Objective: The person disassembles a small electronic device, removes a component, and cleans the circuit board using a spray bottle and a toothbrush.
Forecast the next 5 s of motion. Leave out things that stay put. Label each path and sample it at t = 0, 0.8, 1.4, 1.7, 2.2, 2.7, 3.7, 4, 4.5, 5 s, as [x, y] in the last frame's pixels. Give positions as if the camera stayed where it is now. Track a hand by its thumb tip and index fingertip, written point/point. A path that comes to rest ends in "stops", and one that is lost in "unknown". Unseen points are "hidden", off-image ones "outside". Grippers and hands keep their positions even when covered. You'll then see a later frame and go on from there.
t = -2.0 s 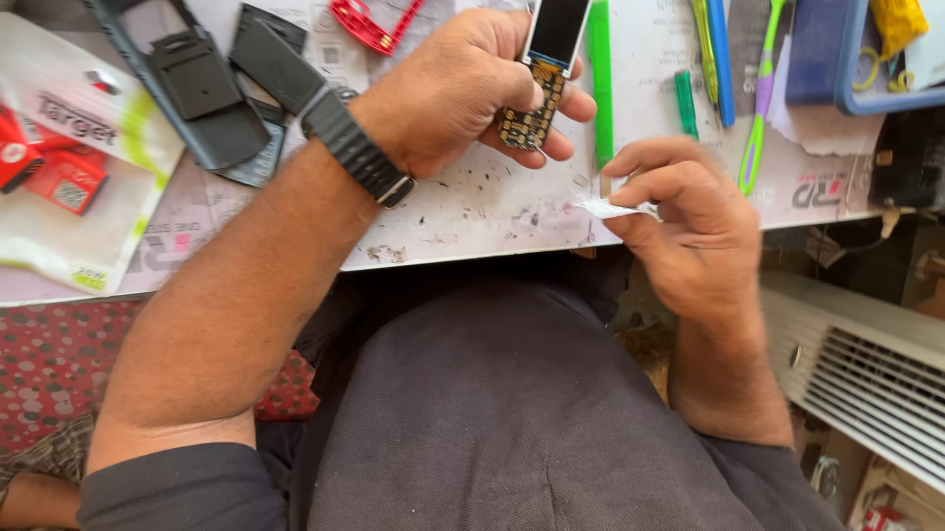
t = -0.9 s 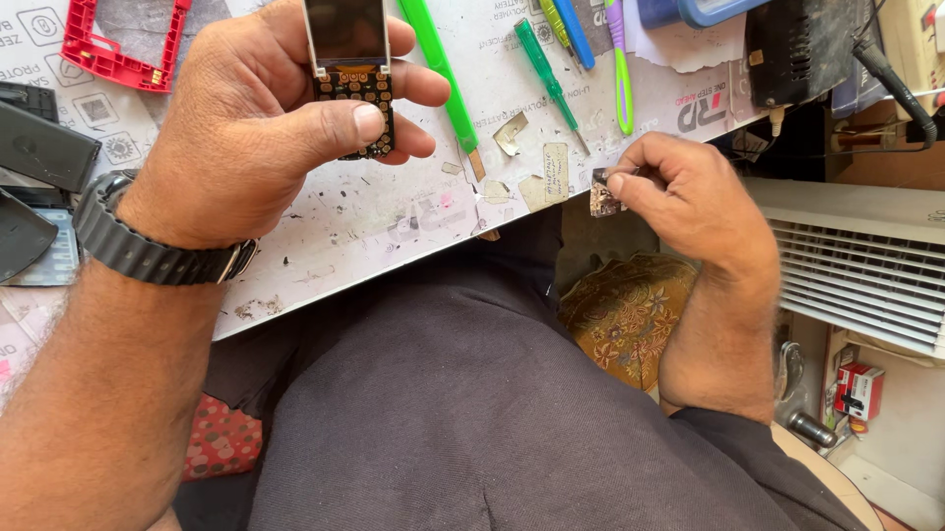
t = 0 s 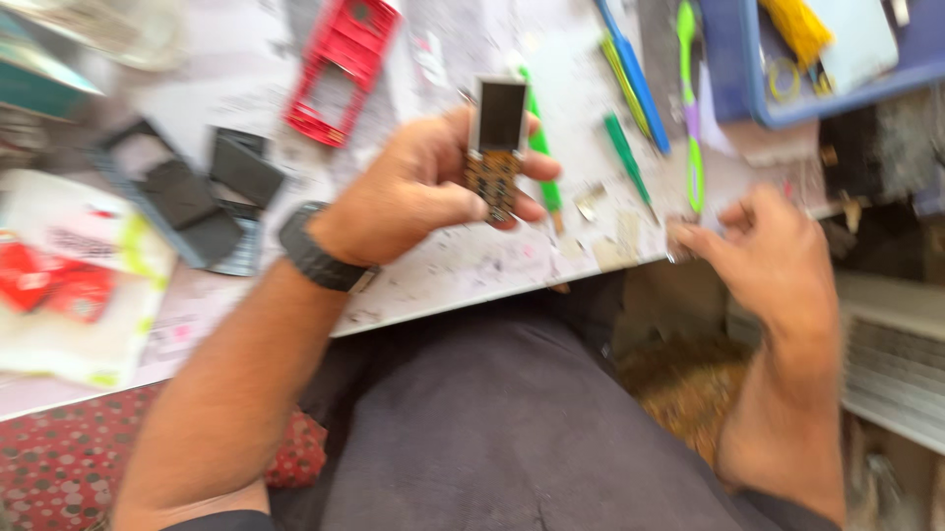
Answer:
phone circuit board with screen: [496, 150] [493, 152] [488, 149] [482, 140] [467, 129] [465, 125] [467, 119] [465, 120] stops
left hand: [473, 212]/[537, 126] [455, 207]/[528, 125] [447, 203]/[518, 121] [442, 160]/[516, 117] [427, 111]/[502, 108] [423, 106]/[493, 102] [425, 100]/[496, 99] [423, 97]/[496, 101] stops
right hand: [684, 230]/[733, 220] [593, 181]/[600, 172] [574, 205]/[590, 200] [538, 239]/[559, 232] [521, 261]/[540, 251] [520, 260]/[536, 245] [517, 261]/[531, 243] [517, 264]/[529, 248] [515, 264]/[530, 251] [512, 267]/[528, 257]

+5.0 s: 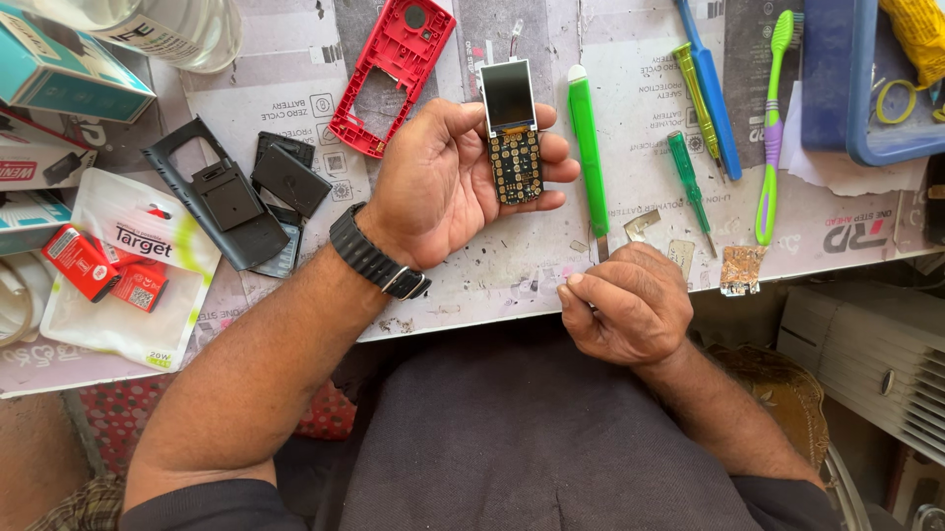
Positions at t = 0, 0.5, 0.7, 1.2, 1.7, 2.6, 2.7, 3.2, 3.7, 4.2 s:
phone circuit board with screen: [512, 131] [510, 132] [508, 134] [507, 134] [508, 135] [512, 158] [509, 161] [503, 188] [514, 170] [507, 171]
green utility knife: [589, 156] [589, 156] [589, 156] [589, 156] [589, 156] [589, 156] [589, 156] [589, 156] [589, 156] [627, 129]
left hand: [471, 100]/[550, 111] [471, 103]/[549, 111] [470, 104]/[548, 112] [470, 106]/[545, 114] [474, 106]/[550, 114] [494, 156]/[550, 162] [492, 180]/[548, 174] [507, 225]/[557, 172] [529, 216]/[572, 136] [530, 218]/[564, 158]
right hand: [557, 284]/[575, 278] [553, 285]/[574, 279] [555, 285]/[573, 278] [553, 285]/[571, 279] [552, 282]/[571, 277] [520, 223]/[551, 197] [517, 214]/[550, 190] [557, 212]/[575, 218] [557, 208]/[577, 216] [552, 205]/[580, 198]

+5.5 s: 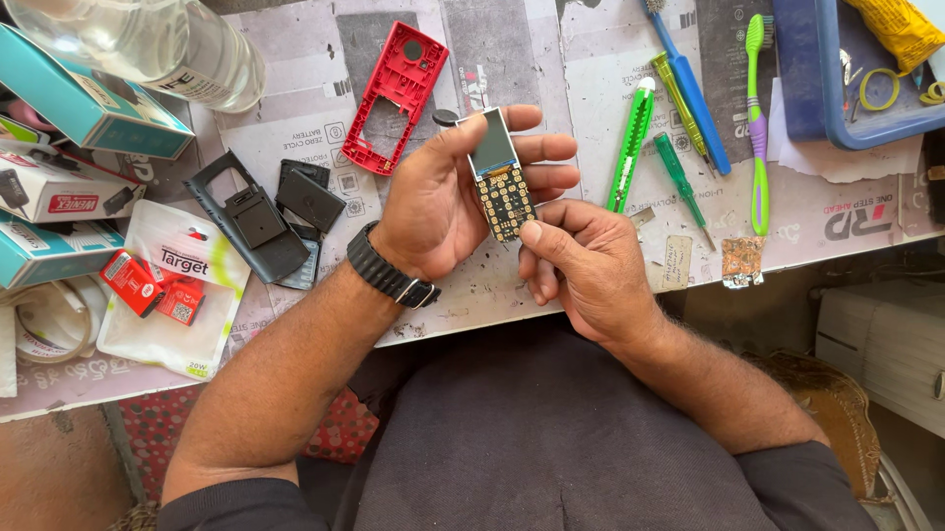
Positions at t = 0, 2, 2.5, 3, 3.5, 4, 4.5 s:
phone circuit board with screen: [498, 174] [502, 186] [481, 161] [451, 128] [457, 127] [435, 134] [430, 131]
clear spray bottle: [160, 47] [160, 47] outside [671, 136] [669, 267] [542, 287] [545, 265]
left hand: [467, 113]/[536, 111] [506, 112]/[523, 97] [487, 88]/[506, 81] [398, 31]/[483, 63] [395, 31]/[474, 50] [360, 29]/[473, 69] [372, 33]/[473, 71]
right hand: [532, 227]/[521, 229] [132, 128]/outside [19, 28]/outside [647, 181]/outside [654, 392]/[649, 236] [498, 364]/[550, 284] [488, 312]/[564, 265]

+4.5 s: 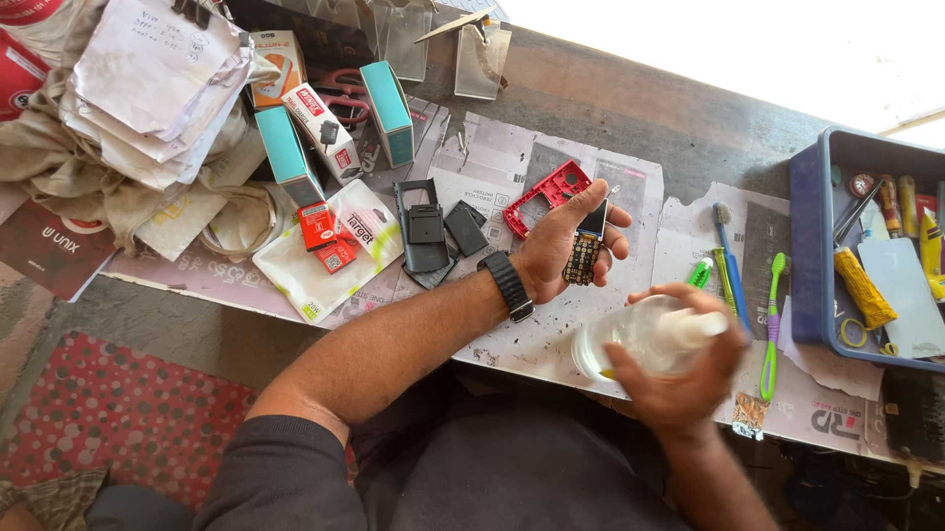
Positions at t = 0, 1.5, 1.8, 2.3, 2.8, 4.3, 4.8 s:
phone circuit board with screen: [586, 240] [589, 248] [593, 250] [597, 252] [600, 253] stops
clear spray bottle: [638, 339] [665, 342] [670, 330] [669, 403] [631, 362] stops
left hand: [594, 181]/[621, 222] [586, 194]/[621, 230] [581, 197]/[626, 233] [581, 198]/[636, 232] [587, 201]/[636, 234] stops
right hand: [608, 343]/[700, 302] [657, 380]/[732, 311] [639, 348]/[739, 285] [726, 387]/[667, 283] [598, 351]/[644, 273] [604, 341]/[652, 273] [606, 339]/[656, 270]

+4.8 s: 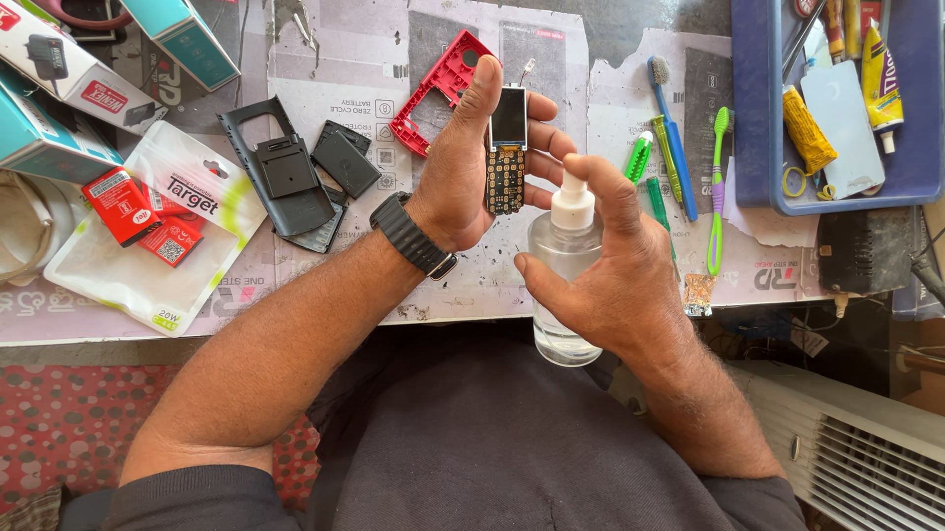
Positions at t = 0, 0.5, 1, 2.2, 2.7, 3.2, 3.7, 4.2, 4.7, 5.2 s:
clear spray bottle: [567, 280] [683, 48] outside stops
green and purple toothbrush: [716, 193] [716, 193] [716, 193] [724, 209] [557, 273] [554, 254] [569, 250] [560, 267] [570, 250] [568, 276]
left hand: [472, 62]/[550, 112] [478, 62]/[545, 114] [485, 69]/[548, 124] [467, 77]/[545, 123] [483, 77]/[545, 110] [486, 81]/[548, 113] [482, 82]/[543, 109] [486, 76]/[548, 104] [479, 74]/[540, 113] [482, 62]/[550, 109]
right hand: [524, 260]/[576, 161] [666, 35]/outside [720, 44]/[726, 39] [718, 241]/[728, 206] [562, 298]/[558, 256] [558, 282]/[559, 244] [566, 278]/[568, 235] [566, 290]/[567, 249] [573, 278]/[566, 243] [569, 296]/[574, 258]

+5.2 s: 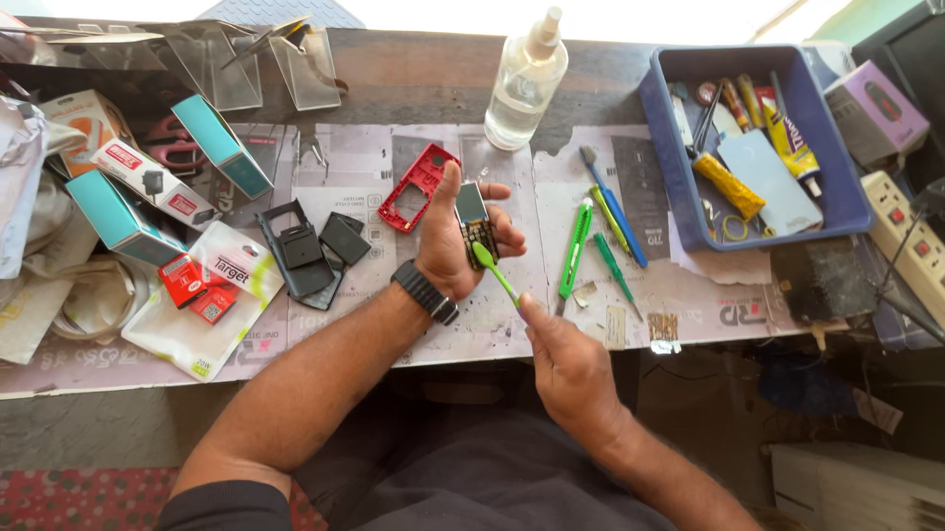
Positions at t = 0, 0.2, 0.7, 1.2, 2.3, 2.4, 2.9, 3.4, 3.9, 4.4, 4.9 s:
phone circuit board with screen: [474, 224] [476, 219] [481, 241] hidden hidden hidden [456, 206] [450, 210] [462, 191] [458, 172] [454, 169]
green and purple toothbrush: [523, 305] [525, 303] [516, 297] [526, 293] [513, 297] [509, 295] [510, 282] [510, 260] [508, 263] [522, 246] [505, 256]
left hand: [441, 163]/[501, 190] [445, 159]/[502, 186] [454, 173]/[499, 196] [542, 186]/[541, 189] [465, 168]/[494, 173] [447, 168]/[481, 173] [415, 158]/[479, 165] [402, 167]/[471, 170] [412, 137]/[484, 156] [411, 118]/[485, 140] [408, 121]/[480, 139]
right hand: [530, 325]/[526, 291] [534, 322]/[529, 290] [523, 320]/[515, 291] [542, 318]/[530, 290] [527, 319]/[510, 289] [522, 313]/[509, 285] [519, 306]/[507, 274] [520, 293]/[504, 261] [527, 283]/[517, 248] [528, 273]/[517, 243] [522, 279]/[511, 243]

